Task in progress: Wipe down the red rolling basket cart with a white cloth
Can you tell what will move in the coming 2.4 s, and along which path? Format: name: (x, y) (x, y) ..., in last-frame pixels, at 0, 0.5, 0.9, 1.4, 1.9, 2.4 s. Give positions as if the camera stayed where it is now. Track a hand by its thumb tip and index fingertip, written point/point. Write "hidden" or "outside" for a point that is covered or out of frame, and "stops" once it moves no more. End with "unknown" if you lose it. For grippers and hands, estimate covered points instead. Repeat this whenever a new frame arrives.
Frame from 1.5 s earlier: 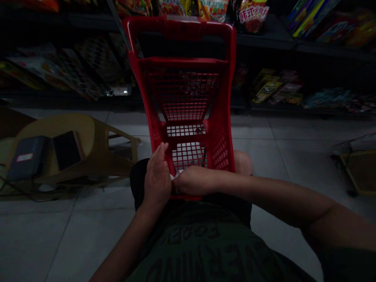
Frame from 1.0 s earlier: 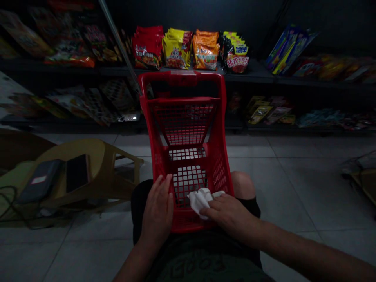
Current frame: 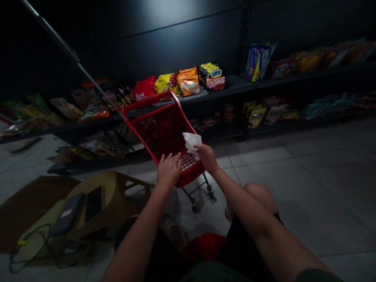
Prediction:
red basket cart: (167, 141) (175, 141) (173, 139) (159, 142) (164, 141) (163, 142)
white cloth: (192, 143) (228, 146) (215, 157) (207, 156) (207, 161) (208, 163)
left hand: (180, 162)/(180, 156) (201, 171)/(199, 166) (211, 161)/(206, 156) (201, 163)/(196, 163) (203, 161)/(199, 159) (203, 162)/(202, 155)
right hand: (200, 151)/(195, 148) (238, 149)/(240, 143) (213, 165)/(213, 159) (209, 156)/(210, 151) (211, 156)/(211, 151) (210, 157)/(210, 154)

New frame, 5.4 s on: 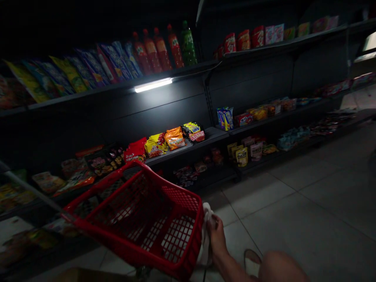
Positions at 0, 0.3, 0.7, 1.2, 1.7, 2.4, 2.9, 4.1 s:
red basket cart: (144, 219) (145, 211) (145, 205) (143, 202) (143, 202) (143, 202) (143, 200) (144, 204)
white cloth: (206, 227) (203, 232) (198, 240) (194, 258) (190, 267) (200, 235) hidden (209, 202)

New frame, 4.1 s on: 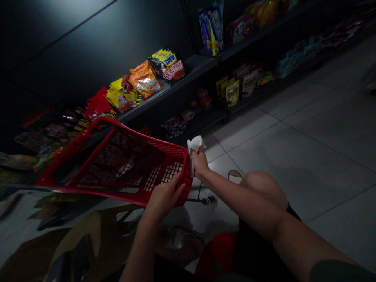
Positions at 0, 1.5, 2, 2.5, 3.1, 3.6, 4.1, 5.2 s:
red basket cart: (125, 164) hidden (141, 159) (141, 158) (138, 163) (139, 167) (139, 170) (134, 166)
white cloth: (195, 149) (159, 179) (153, 170) (155, 140) (162, 130) (170, 131) (174, 135) (160, 208)
right hand: (191, 154)/(191, 147) (160, 190)/(154, 180) (154, 193)/(146, 188) (161, 156)/(152, 156) (163, 148)/(154, 138) (165, 132)/(163, 125) (169, 138)/(167, 129) (159, 205)/(154, 198)

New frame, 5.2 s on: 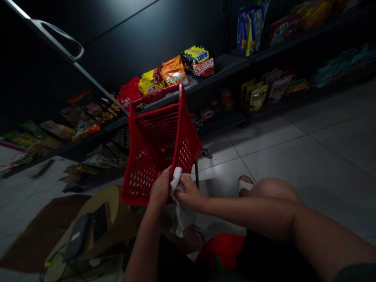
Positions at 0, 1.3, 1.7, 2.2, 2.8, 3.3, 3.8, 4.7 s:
red basket cart: (160, 149) (155, 150) (155, 151) (156, 152) (156, 157) stops
white cloth: (178, 192) (177, 204) (174, 194) (181, 188) (186, 174) (186, 169) (187, 169) (189, 164)
left hand: (166, 171)/(171, 166) (166, 169)/(170, 167) (167, 170)/(171, 168) (167, 172)/(172, 171) (170, 177)/(175, 176) (171, 176)/(176, 176) (170, 179)/(174, 177) (172, 182)/(177, 180)
right hand: (177, 189)/(174, 181) (176, 191)/(173, 189) (174, 184)/(172, 175) (173, 179)/(173, 169) (178, 165)/(179, 154) (182, 160)/(183, 151) (181, 160)/(182, 151) (184, 153)/(187, 146)

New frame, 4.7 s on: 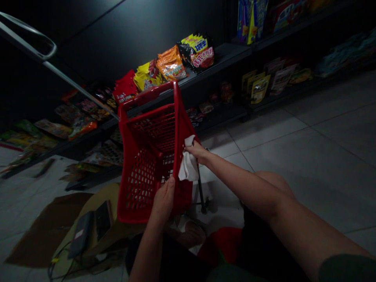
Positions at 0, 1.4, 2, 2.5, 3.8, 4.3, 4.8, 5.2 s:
white cloth: (189, 161) (192, 157) (194, 151) (194, 151) (197, 158) (194, 158) (194, 161) (193, 164)
right hand: (183, 149)/(186, 141) (188, 145)/(191, 138) (192, 141)/(193, 135) (193, 140)/(195, 134) (193, 147)/(196, 142) (189, 149)/(192, 142) unknown

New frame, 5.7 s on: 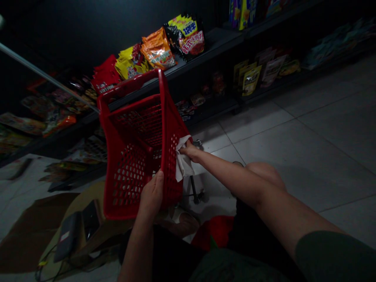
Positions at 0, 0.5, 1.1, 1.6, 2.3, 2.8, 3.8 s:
red basket cart: (143, 147) (144, 144) (144, 141) (144, 139) stops
white cloth: (183, 159) (183, 160) (183, 161) (182, 162) (180, 164) (181, 166) (180, 176)
left hand: (160, 173)/(164, 171) (161, 169)/(165, 167) (161, 166)/(164, 164) (161, 163)/(165, 161) (161, 160)/(166, 159) (160, 159)/(166, 159) (160, 157)/(165, 157)

